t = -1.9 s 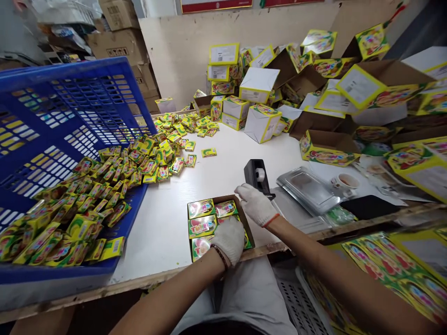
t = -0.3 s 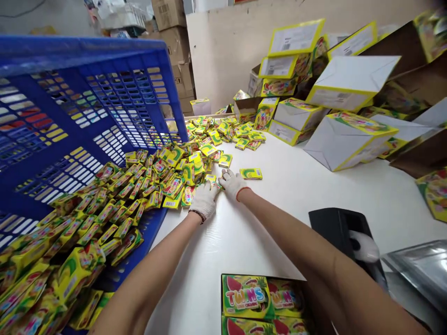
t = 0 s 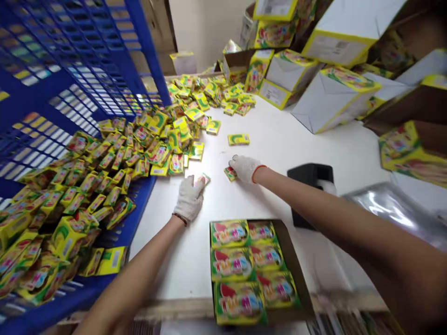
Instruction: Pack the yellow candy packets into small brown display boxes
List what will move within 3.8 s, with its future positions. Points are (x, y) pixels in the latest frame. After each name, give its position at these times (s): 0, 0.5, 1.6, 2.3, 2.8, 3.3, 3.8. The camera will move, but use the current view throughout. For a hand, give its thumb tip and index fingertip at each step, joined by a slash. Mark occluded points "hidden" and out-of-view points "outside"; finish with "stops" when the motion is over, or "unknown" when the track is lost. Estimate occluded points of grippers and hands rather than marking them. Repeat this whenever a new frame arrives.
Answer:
yellow candy packet: (202, 181) (223, 216) (306, 243) (269, 232) (260, 235) (260, 231) hidden
yellow candy packet: (231, 173) (259, 243) (266, 253) stops
left hand: (200, 191)/(204, 180) (231, 237)/(210, 201) (279, 248)/(302, 221) (297, 303)/(276, 287) (297, 312)/(272, 285) (287, 285)/(274, 278) (273, 252)/(267, 239)
right hand: (236, 174)/(233, 169) (278, 263)/(268, 245) (303, 265)/(290, 231) (278, 230)/(263, 218) (265, 234)/(256, 226) (275, 227)/(266, 224) (275, 227)/(270, 224)

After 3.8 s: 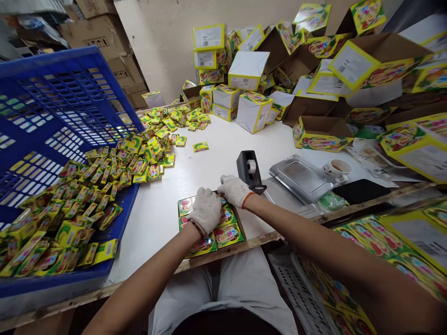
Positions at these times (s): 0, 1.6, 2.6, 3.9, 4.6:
yellow candy packet: hidden hidden hidden (160, 210) (185, 205)
left hand: (221, 208)/(218, 203) (226, 217)/(219, 208) (172, 187)/(162, 179) (163, 216)/(156, 209) (190, 217)/(179, 199)
right hand: (223, 194)/(222, 195) (230, 206)/(224, 207) (230, 205)/(228, 212) (219, 227)/(220, 229) (222, 224)/(217, 219)

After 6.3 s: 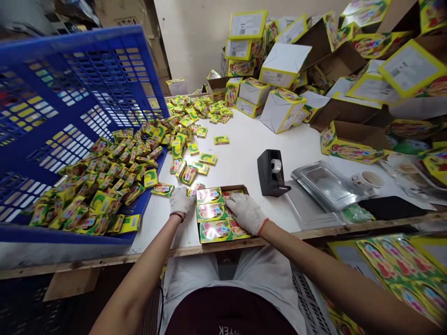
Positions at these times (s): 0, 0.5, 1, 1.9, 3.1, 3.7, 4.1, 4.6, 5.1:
yellow candy packet: (194, 190) (199, 173) (234, 189) (234, 194) stops
yellow candy packet: (189, 175) (189, 175) (189, 175) (189, 170) (239, 232) (242, 227) stops
yellow candy packet: (163, 190) (163, 190) (163, 190) (163, 190) (172, 201) (206, 194) (212, 199) (235, 242) (218, 222)
left hand: (194, 194)/(190, 193) (200, 179)/(194, 174) (218, 204)/(211, 189) (193, 177)/(186, 169) (173, 206)/(169, 197) (209, 206)/(201, 195) (218, 208)/(207, 197) (240, 263)/(235, 234) (222, 235)/(217, 217)
right hand: (229, 208)/(227, 204) (230, 187)/(226, 181) (236, 185)/(231, 183) (234, 202)/(230, 200) (235, 221)/(235, 226) (228, 211)/(229, 217) (222, 207)/(223, 210) (226, 208)/(230, 213) (227, 214)/(227, 213)

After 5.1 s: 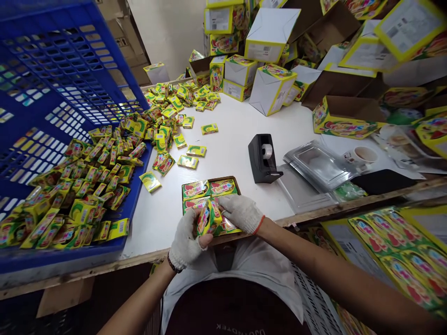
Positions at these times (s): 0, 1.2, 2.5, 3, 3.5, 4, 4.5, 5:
yellow candy packet: (208, 218) (222, 196) (223, 201) stops
yellow candy packet: (149, 181) (149, 181) (150, 177) (158, 167) (220, 183) stops
left hand: (211, 233)/(206, 213) (217, 206)/(217, 189) (156, 180)/(144, 176) (174, 171)/(148, 154) (203, 175)/(205, 170) (205, 177)/(206, 172) (210, 235)/(212, 220) (210, 232)/(216, 220)
right hand: (218, 207)/(219, 206) (235, 182)/(230, 177) (236, 188)/(232, 176) (228, 168)/(226, 170) (218, 175)/(215, 177) (212, 180)/(204, 168) (252, 224)/(234, 215) (242, 227)/(234, 226)

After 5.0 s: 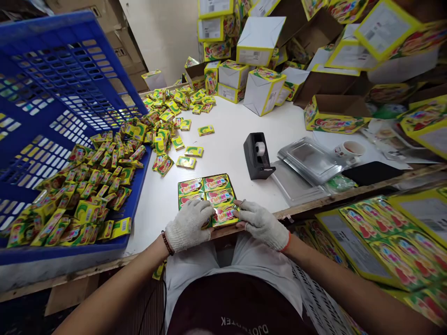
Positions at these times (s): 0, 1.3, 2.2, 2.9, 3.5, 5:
yellow candy packet: (226, 214) (221, 214) (214, 208) (216, 217) stops
left hand: (209, 226)/(214, 215) (172, 211)/(174, 208) (208, 230)/(210, 224) (199, 234)/(202, 226) (172, 220)/(173, 217) (206, 232)/(208, 228)
right hand: (239, 220)/(232, 219) (233, 220)/(227, 210) (230, 216)/(212, 192) (229, 217)/(207, 208) (227, 205)/(214, 194) (231, 216)/(212, 208)

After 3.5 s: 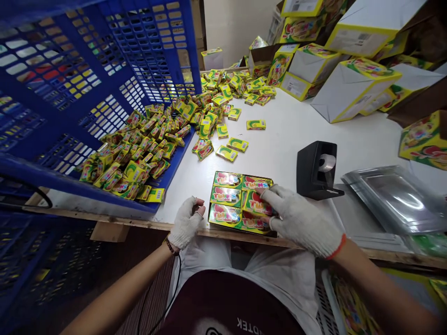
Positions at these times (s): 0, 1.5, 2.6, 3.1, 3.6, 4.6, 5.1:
brown display box of candy: (242, 203) (240, 202) (241, 203) (241, 203) (241, 203) (236, 209) (233, 209)
yellow candy packet: (256, 221) (254, 221) (251, 221) (264, 224) stops
left hand: (204, 207)/(204, 204) (236, 232)/(238, 228) (238, 233)/(244, 224) (262, 227)/(258, 198) (255, 223)/(259, 203) (246, 190)/(245, 173) (243, 176)/(240, 176)
right hand: (269, 214)/(255, 197) (270, 228)/(250, 210) (250, 238)/(249, 207) (258, 189)/(262, 172) (273, 244)/(264, 228) (286, 191)/(282, 179) (392, 207)/(397, 214)

